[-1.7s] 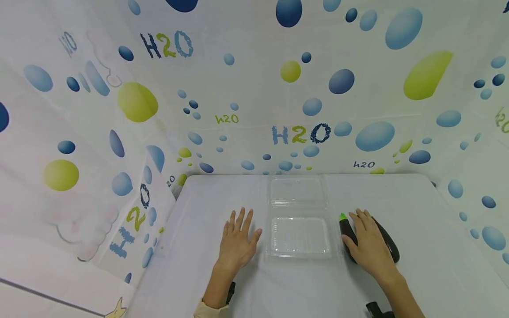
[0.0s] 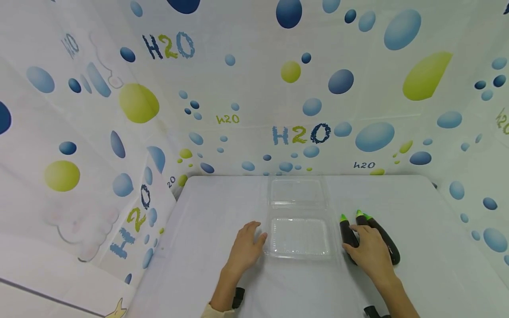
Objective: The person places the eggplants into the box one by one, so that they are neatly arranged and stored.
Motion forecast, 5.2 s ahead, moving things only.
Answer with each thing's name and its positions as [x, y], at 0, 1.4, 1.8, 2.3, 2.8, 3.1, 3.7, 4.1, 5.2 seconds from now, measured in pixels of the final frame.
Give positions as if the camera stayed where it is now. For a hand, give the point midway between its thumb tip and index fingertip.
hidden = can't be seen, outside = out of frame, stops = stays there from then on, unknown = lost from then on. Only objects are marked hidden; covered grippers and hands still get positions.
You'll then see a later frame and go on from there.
dark eggplant with green stem: [349, 238] [346, 238] [345, 234] [346, 223] [342, 219] [339, 217] [330, 213] [323, 213] [309, 212]
right hand: [341, 237] [342, 239] [341, 238] [342, 229] [340, 224] [338, 222] [330, 217] [323, 218] [311, 215]

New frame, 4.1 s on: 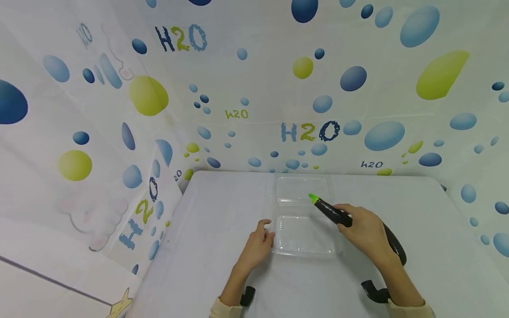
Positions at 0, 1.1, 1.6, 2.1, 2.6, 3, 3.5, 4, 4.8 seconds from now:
dark eggplant with green stem: [331, 212] [317, 211] [311, 208] [304, 210] [301, 212] [302, 215] stops
right hand: [331, 216] [319, 213] [311, 210] [304, 211] [302, 212] stops

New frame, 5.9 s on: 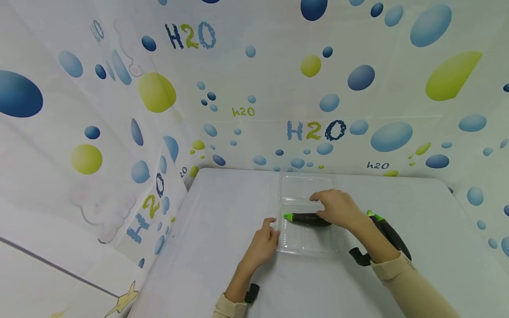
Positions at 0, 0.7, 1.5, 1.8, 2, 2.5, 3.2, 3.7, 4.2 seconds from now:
right hand: [308, 208] [321, 205] [348, 216] [356, 222] [362, 226] [371, 232] stops

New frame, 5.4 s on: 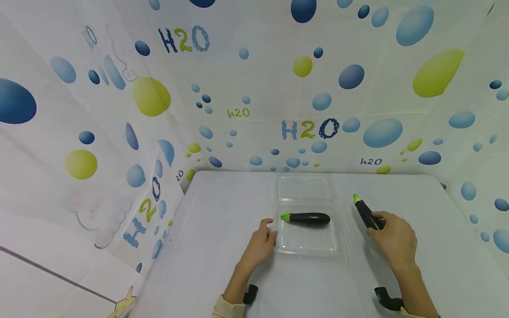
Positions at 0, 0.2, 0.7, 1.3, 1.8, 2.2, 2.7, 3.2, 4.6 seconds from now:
dark eggplant with green stem: [368, 217] [367, 214] [364, 209] [356, 204] [350, 201] [344, 198] [339, 194] [331, 194] [309, 199]
right hand: [366, 223] [365, 220] [362, 215] [355, 209] [349, 206] [343, 202] [337, 199] [329, 199] [308, 201]

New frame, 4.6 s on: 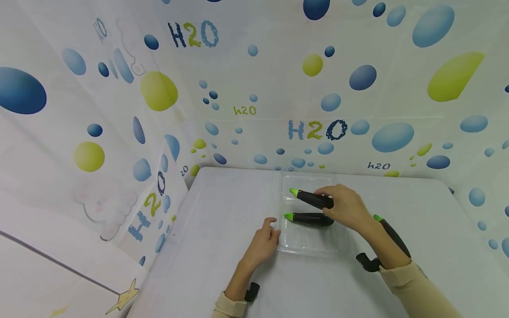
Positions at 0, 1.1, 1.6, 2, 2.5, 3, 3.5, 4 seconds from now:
dark eggplant with green stem: [314, 200] [306, 209] [306, 213] [306, 219] [306, 224] stops
right hand: [313, 202] [305, 211] [304, 215] [305, 219] [304, 224] stops

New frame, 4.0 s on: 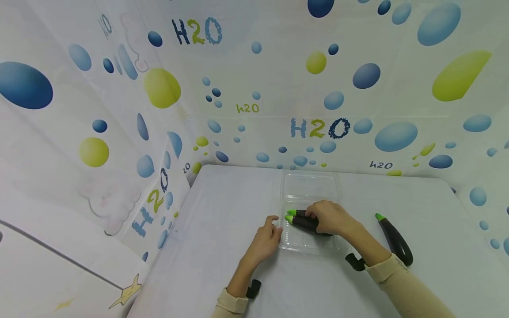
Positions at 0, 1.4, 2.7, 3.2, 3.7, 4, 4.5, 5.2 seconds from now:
right hand: [308, 222] [323, 211] [355, 215] [368, 217] [377, 224] [381, 226] [388, 236] [390, 235]

